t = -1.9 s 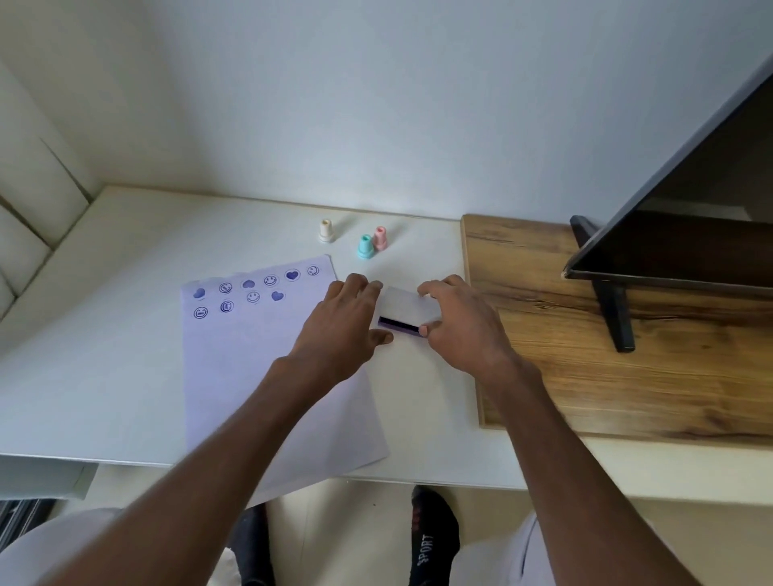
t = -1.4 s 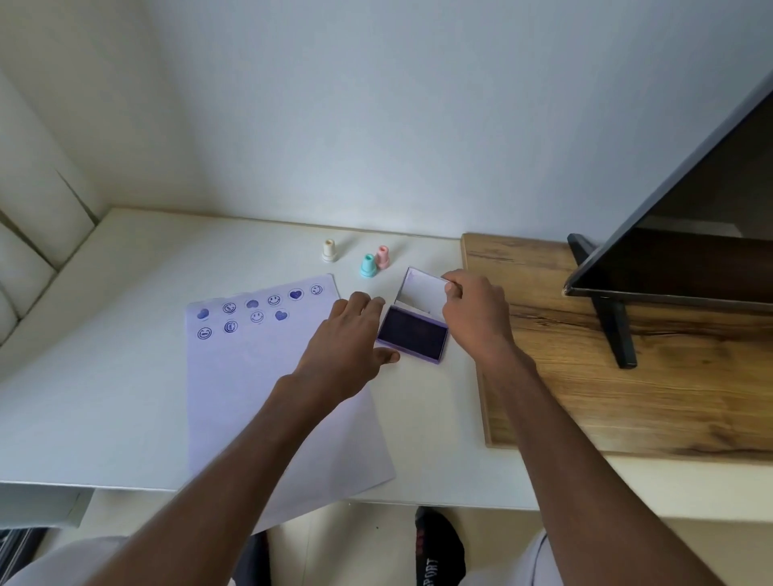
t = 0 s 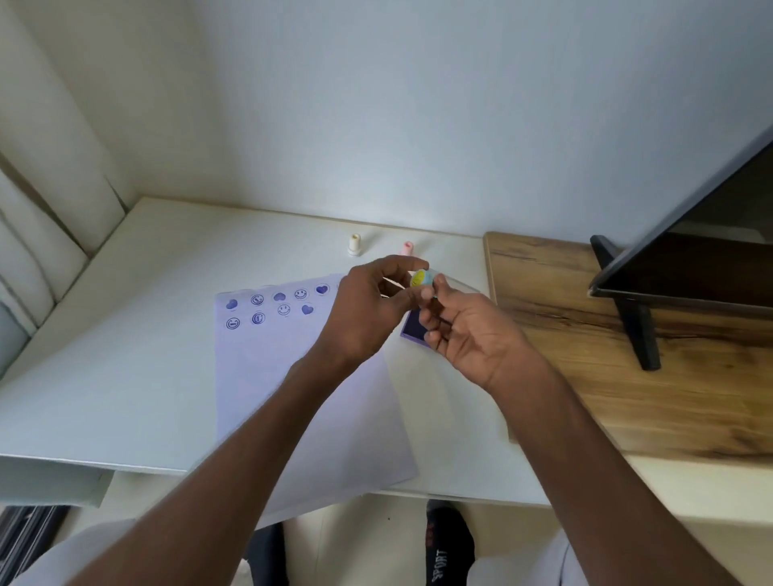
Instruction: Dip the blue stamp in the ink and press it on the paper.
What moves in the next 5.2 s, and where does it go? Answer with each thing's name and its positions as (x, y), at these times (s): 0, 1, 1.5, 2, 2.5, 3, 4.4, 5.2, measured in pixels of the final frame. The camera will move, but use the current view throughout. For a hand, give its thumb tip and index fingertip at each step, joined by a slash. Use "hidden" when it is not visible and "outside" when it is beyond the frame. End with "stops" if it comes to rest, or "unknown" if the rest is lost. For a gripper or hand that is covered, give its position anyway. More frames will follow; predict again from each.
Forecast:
blue stamp: (429, 279) (427, 323) (400, 312) (374, 301) (345, 289) (328, 302) (398, 283) (395, 281)
yellow-green stamp cap: (419, 279) (395, 319) (399, 324) (368, 326) hidden hidden (355, 284) (381, 281)
left hand: (421, 287)/(420, 270) (397, 333)/(398, 311) (400, 339)/(402, 318) (361, 332)/(371, 307) (258, 368)/(297, 311) (256, 357)/(291, 315) (355, 301)/(359, 287) (383, 295)/(377, 283)
right hand: (432, 279)/(418, 288) (421, 326)/(433, 304) (416, 321)/(430, 302) (431, 320)/(443, 303) (347, 291)/(352, 281) (329, 306)/(332, 303) (406, 294)/(401, 284) (402, 289)/(396, 272)

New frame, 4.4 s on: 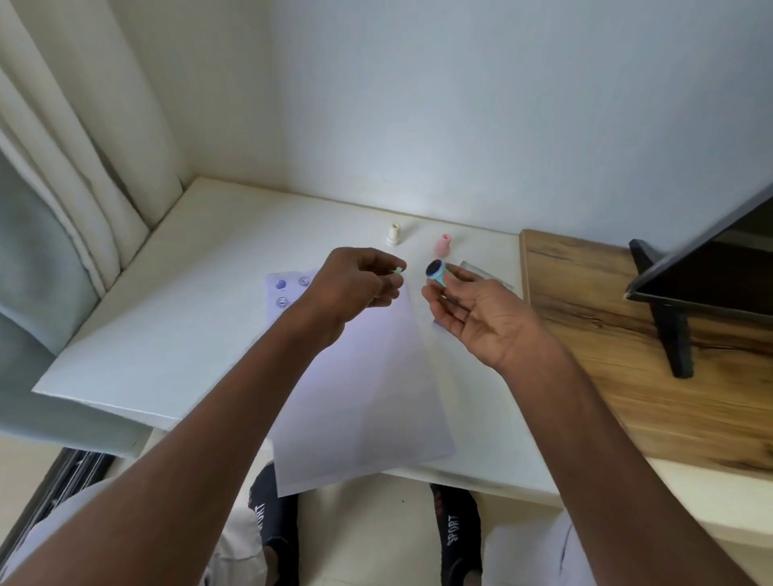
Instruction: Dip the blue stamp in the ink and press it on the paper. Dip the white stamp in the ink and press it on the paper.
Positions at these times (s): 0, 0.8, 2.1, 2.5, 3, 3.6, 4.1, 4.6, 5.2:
blue stamp: (437, 273) (434, 271) (332, 241) stops
white stamp: (394, 234) (394, 234) hidden hidden (449, 285) (467, 274) (470, 311) (457, 313) (456, 314)
yellow-green stamp cap: (397, 271) (422, 270) hidden hidden hidden hidden hidden hidden hidden
orange stamp cap: hidden hidden hidden hidden (444, 283) (464, 274) (434, 313) (432, 322) (432, 324)
left hand: (396, 287)/(401, 274) (423, 283)/(418, 272) (321, 306)/(308, 277) (361, 310)/(353, 278) (451, 280)/(440, 268) (471, 287)/(469, 274) (434, 328)/(440, 312) (432, 338)/(434, 320) (436, 341)/(435, 321)
right hand: (445, 283)/(441, 274) (441, 279)/(436, 262) (347, 239)/(334, 210) (399, 238)/(387, 229) (455, 279)/(446, 290) (478, 277)/(475, 281) (471, 314)/(482, 294) (456, 309)/(465, 295) (458, 311)/(469, 295)

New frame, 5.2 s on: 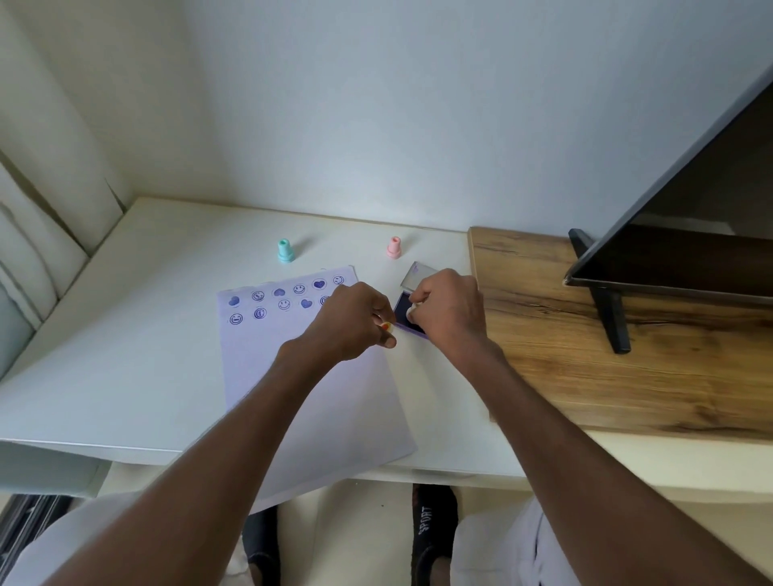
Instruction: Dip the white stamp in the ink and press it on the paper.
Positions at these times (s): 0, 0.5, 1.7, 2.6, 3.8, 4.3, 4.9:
white stamp: (412, 314) (408, 251) (343, 292) (339, 296) (371, 274) (373, 270) (363, 277)
orange stamp cap: (385, 326) hidden hidden hidden (360, 275) hidden hidden
left hand: (390, 343)/(388, 323) (353, 310)/(344, 303) (301, 368)/(302, 350) (307, 366)/(300, 344) (371, 279)/(359, 277) (366, 274)/(355, 274) (363, 271)/(358, 271)
right hand: (410, 311)/(421, 295) (410, 259)/(395, 255) (345, 289)/(344, 282) (347, 289)/(345, 284) (375, 276)/(381, 269) (373, 270)/(375, 264) (368, 278)/(358, 274)

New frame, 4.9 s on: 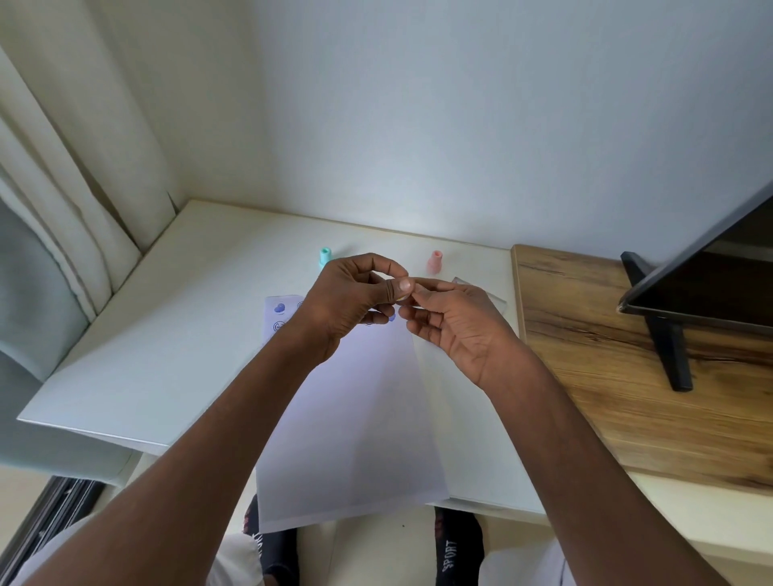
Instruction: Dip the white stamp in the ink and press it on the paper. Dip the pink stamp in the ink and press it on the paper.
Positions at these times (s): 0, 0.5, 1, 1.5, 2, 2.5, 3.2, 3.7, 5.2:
white stamp: (407, 290) (388, 286) (369, 265) (346, 256) stops
pink stamp: (435, 262) (435, 262) (435, 262) (435, 262) (433, 262) (448, 265) (466, 278) (481, 280) (458, 336)
yellow stamp cap: hidden hidden hidden hidden hidden hidden (457, 277) (435, 313) (426, 339)
left hand: (409, 285)/(402, 283) (388, 278)/(382, 279) (306, 324)/(282, 300) (323, 333)/(290, 294) (398, 327)/(386, 303) (442, 284)/(416, 273) (454, 282)/(459, 276) (429, 324)/(441, 312) (437, 354)/(433, 340)
right hand: (412, 291)/(402, 287) (387, 291)/(378, 283) (376, 262)/(372, 251) (354, 259)/(351, 237) (433, 268)/(431, 252) (460, 265)/(455, 257) (476, 277)/(466, 274) (487, 283)/(483, 282) (459, 331)/(463, 318)

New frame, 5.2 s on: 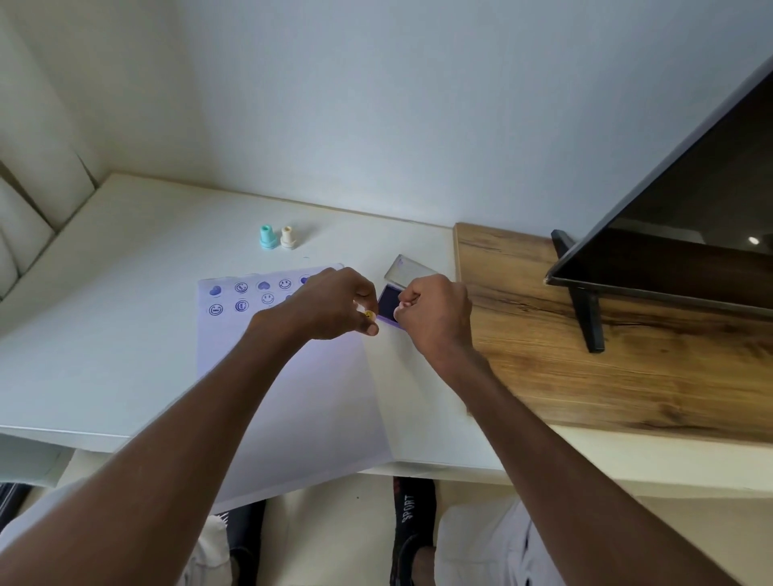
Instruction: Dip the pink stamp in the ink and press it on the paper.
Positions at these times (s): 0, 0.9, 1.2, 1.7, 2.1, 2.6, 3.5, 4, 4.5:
pink stamp: (400, 311) (357, 248) (259, 297) (202, 319) (201, 322) (204, 322) (349, 232) (331, 236) (322, 243)
yellow stamp cap: (368, 314) hidden hidden hidden hidden hidden hidden hidden (314, 248)
left hand: (379, 328)/(376, 315) (281, 298)/(277, 277) (143, 320)/(157, 316) (163, 332)/(163, 314) (171, 326)/(170, 307) (169, 323)/(170, 308) (295, 217)/(299, 228) (324, 241)/(323, 240) (312, 239)/(313, 244)
right hand: (401, 306)/(405, 294) (361, 254)/(356, 253) (257, 301)/(267, 283) (206, 317)/(204, 308) (205, 317)/(204, 311) (212, 319)/(211, 320) (345, 240)/(337, 241) (337, 234)/(341, 231) (333, 242)/(333, 239)

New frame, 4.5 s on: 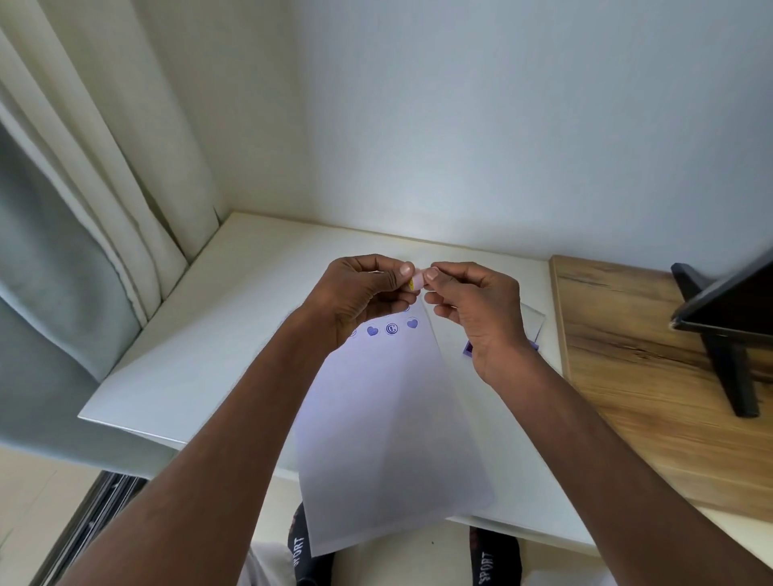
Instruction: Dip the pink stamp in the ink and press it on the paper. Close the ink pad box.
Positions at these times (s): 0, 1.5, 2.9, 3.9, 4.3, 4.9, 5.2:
ink pad lid: (533, 321) (533, 321) (499, 310) (501, 280) (534, 311) (480, 331) (463, 334)
purple ink pad base: (470, 349) (470, 349) (470, 349) (505, 357) (490, 354) (474, 351) (458, 353)
left hand: (410, 275)/(411, 279) (398, 348)/(393, 323) (471, 382)/(460, 332) (487, 374)/(478, 320) (475, 371)/(460, 321) (451, 355)/(459, 312) (432, 339)/(457, 307)
right hand: (431, 278)/(430, 275) (421, 273)/(421, 266) (528, 330)/(521, 296) (520, 306)/(517, 287) (536, 287)/(511, 305) (474, 357)/(486, 310) (458, 359)/(477, 317)

